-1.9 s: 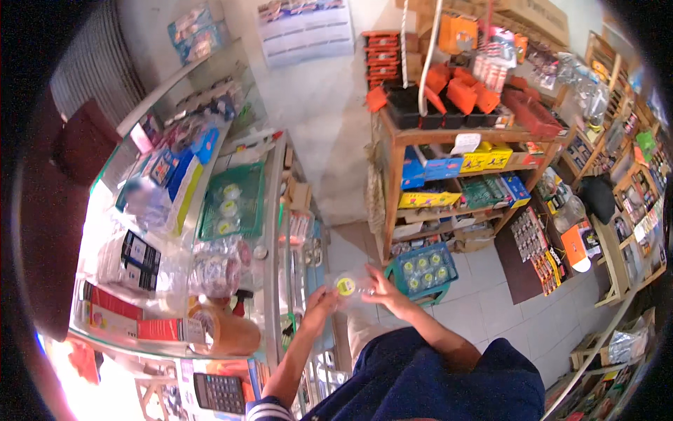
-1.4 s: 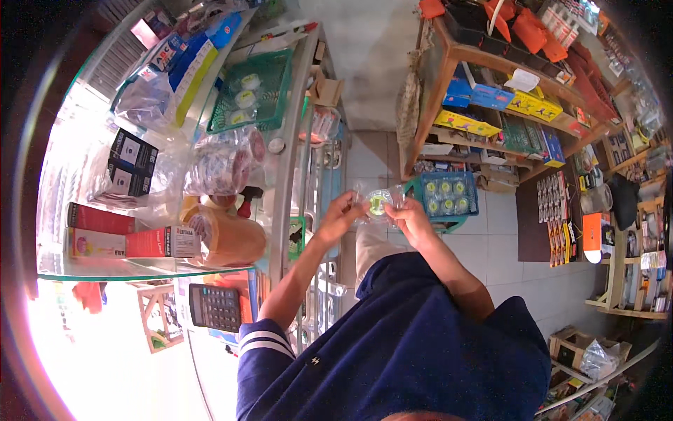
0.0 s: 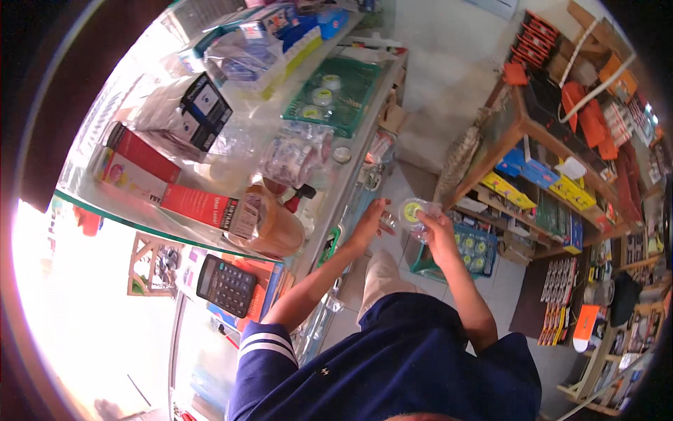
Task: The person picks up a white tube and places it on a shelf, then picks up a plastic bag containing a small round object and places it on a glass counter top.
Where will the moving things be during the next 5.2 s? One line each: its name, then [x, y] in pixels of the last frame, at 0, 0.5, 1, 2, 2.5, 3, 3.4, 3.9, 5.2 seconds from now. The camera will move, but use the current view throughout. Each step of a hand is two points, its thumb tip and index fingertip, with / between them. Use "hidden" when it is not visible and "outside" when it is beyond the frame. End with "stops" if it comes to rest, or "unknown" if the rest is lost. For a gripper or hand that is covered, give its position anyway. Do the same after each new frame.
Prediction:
clear plastic bag with round yellow-labelled roll: [413, 213] [361, 98] [336, 110] [343, 116] stops
clear plastic bag with round yellow-labelled roll: [451, 256] [451, 256] [451, 256] [451, 256] [451, 256] [449, 257] [451, 256] [452, 256] [435, 243]
left hand: [380, 200]/[390, 205] [393, 214]/[383, 204] [394, 215]/[384, 205] [389, 222]/[378, 214] [367, 232]/[361, 228] [373, 242]/[368, 241] [373, 242]/[365, 243] [372, 238]/[364, 237] [397, 249]/[399, 234]
right hand: [421, 214]/[421, 209] [369, 101]/[369, 92] [339, 110]/[332, 98] [361, 118]/[359, 106] [448, 255]/[445, 256] [446, 258]/[453, 260] [444, 258]/[456, 260] [445, 257]/[461, 262] [438, 235]/[438, 233]

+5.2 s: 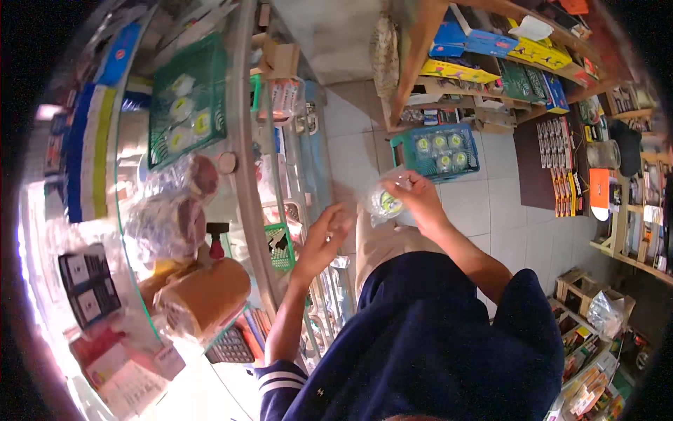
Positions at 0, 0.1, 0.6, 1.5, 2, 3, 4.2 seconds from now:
clear plastic bag with round yellow-labelled roll: [388, 200] [372, 214] [377, 222] [356, 211] [366, 222] [361, 218] [346, 206]
left hand: [348, 226]/[343, 205] [354, 224]/[351, 203] [362, 224]/[362, 217] [340, 210]/[345, 203] [351, 216]/[354, 211] [347, 213]/[351, 211] [333, 204]/[338, 197]
right hand: [389, 186]/[388, 180] [373, 199]/[373, 194] [392, 198]/[391, 202] [386, 216]/[390, 227] [383, 211]/[387, 218] [439, 232]/[432, 232] [456, 285]/[452, 271]

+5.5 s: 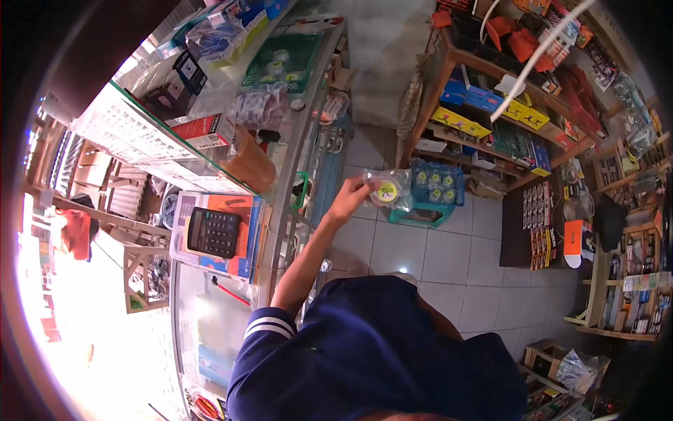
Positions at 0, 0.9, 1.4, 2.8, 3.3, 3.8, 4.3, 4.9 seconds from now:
clear plastic bag with round yellow-labelled roll: [386, 192] [415, 253] [402, 250] [407, 204] [419, 225] [462, 234] [464, 228] [394, 199]
left hand: [377, 186]/[380, 186] [406, 247]/[409, 243] [353, 285]/[354, 286] [328, 299]/[325, 303] [329, 298]/[329, 301] [327, 293]/[325, 295] [362, 302]/[360, 301] [388, 201]/[385, 195]
right hand: [412, 308]/[410, 301] [445, 275]/[439, 268] [406, 247]/[401, 243] [414, 201]/[408, 199] [423, 223]/[419, 221] [466, 233]/[461, 229] [472, 226]/[462, 222] [409, 185]/[402, 188]

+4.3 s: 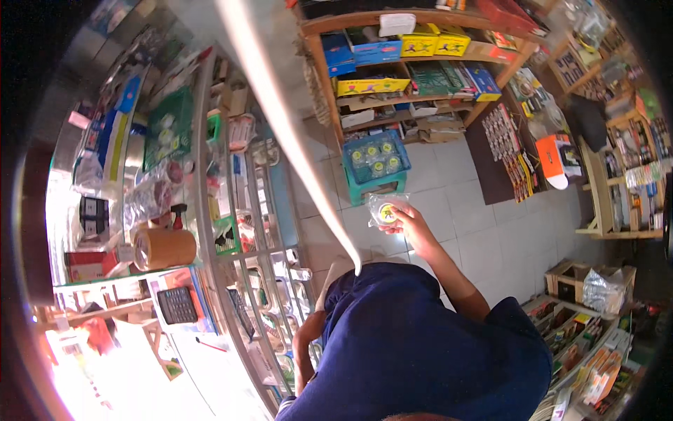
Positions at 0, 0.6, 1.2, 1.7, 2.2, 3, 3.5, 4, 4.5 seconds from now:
clear plastic bag with round yellow-labelled roll: [388, 213] [289, 224] [236, 231] [215, 238] [216, 247] [208, 265] [214, 260] [197, 239] [199, 236]
left hand: [325, 313]/[326, 310] [281, 231]/[281, 222] [230, 237]/[231, 231] [211, 247]/[207, 239] [209, 254]/[203, 245] [207, 267]/[202, 258] [216, 266]/[214, 258] [203, 253]/[204, 238] [201, 249]/[203, 238]
right hand: [394, 209]/[387, 205] [297, 205]/[295, 207] [242, 211]/[250, 215] [220, 218]/[227, 217] [226, 232]/[231, 231] [197, 246]/[197, 245] [204, 236]/[209, 236] [198, 217]/[204, 217] [203, 211]/[209, 212]

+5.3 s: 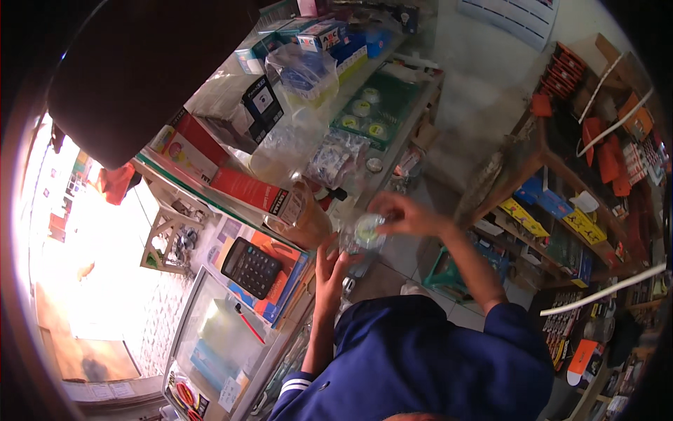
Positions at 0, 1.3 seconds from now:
clear plastic bag with round yellow-labelled roll: [368, 232] [386, 116]
left hand: [346, 255]/[339, 237] [357, 266]/[357, 258]
right hand: [381, 227]/[375, 206] [382, 105]/[389, 92]

